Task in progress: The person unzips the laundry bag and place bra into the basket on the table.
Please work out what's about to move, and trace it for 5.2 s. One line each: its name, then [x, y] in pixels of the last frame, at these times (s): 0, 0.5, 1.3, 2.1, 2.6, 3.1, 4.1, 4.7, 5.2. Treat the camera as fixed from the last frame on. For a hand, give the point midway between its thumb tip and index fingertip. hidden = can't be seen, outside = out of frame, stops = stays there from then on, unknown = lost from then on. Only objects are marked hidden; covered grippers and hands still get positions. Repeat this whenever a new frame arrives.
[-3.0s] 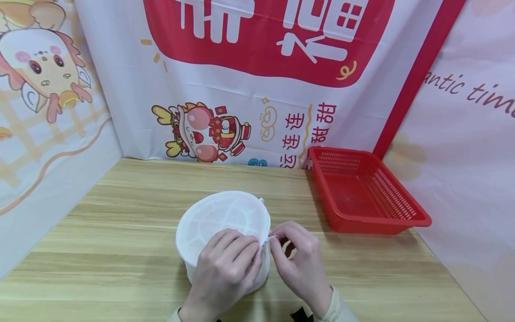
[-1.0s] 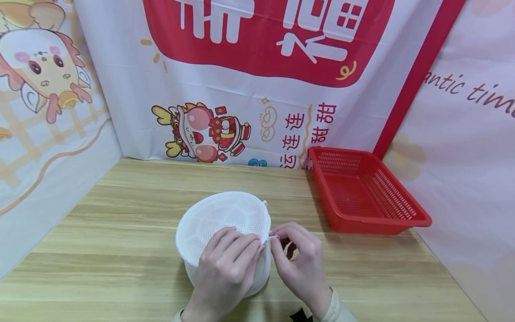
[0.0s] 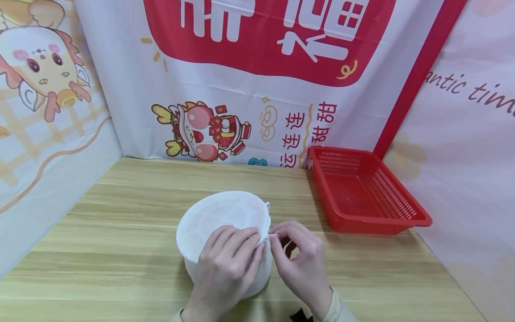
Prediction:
white mesh laundry bag: [224, 241] [224, 242] [224, 243] [224, 245] [223, 244] [224, 245] [225, 246] [227, 250] [227, 252]
left hand: [257, 237] [259, 240] [256, 239] [258, 242] [257, 240] [257, 242] [256, 241] [232, 233] [197, 233]
right hand: [268, 238] [267, 241] [269, 239] [270, 238] [267, 240] [270, 234] [271, 229] [271, 221] [239, 230]

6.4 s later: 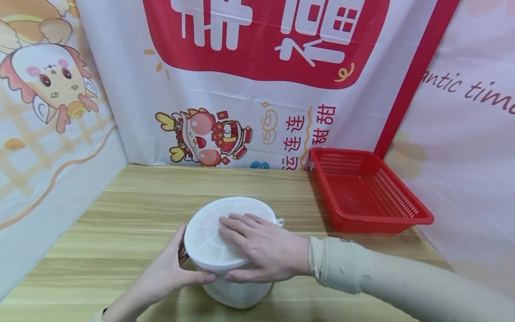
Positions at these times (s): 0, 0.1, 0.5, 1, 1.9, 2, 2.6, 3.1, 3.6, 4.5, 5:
left hand: [204, 244] [205, 244] [207, 243] [208, 241] [207, 240] [203, 236] [198, 229] stops
right hand: [218, 251] [218, 250] [218, 247] [219, 253] [224, 243] [225, 243] [233, 241] [259, 224] [290, 214] [315, 212] [315, 224]

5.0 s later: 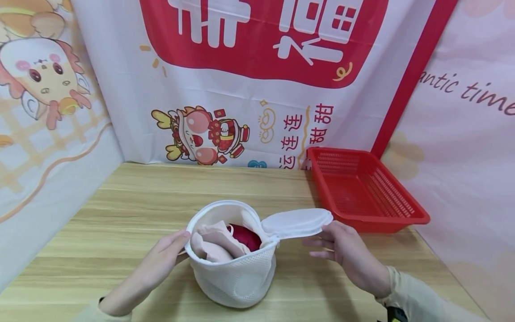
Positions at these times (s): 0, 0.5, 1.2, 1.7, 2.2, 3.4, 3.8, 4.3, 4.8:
right hand: [312, 224] [314, 231] [334, 227] [306, 211] [276, 202] [217, 235] [209, 246] [213, 258] [212, 262]

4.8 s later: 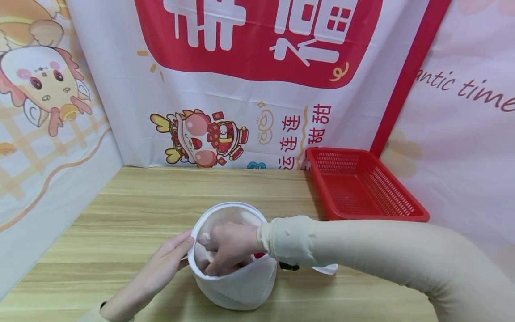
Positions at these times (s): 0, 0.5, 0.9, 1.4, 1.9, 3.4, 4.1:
pale pink bra: [206, 250] [209, 251] [210, 252] [209, 252] [211, 248] [240, 229] [249, 200]
right hand: [212, 264] [215, 263] [215, 264] [218, 262] [222, 259] [240, 217] [249, 190]

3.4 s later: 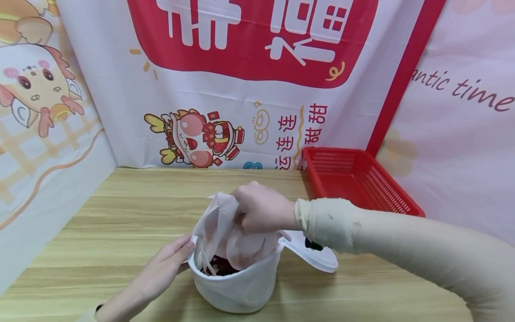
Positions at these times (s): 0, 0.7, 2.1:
pale pink bra: [236, 233] [244, 203] [274, 176]
right hand: [236, 218] [245, 191] [273, 167]

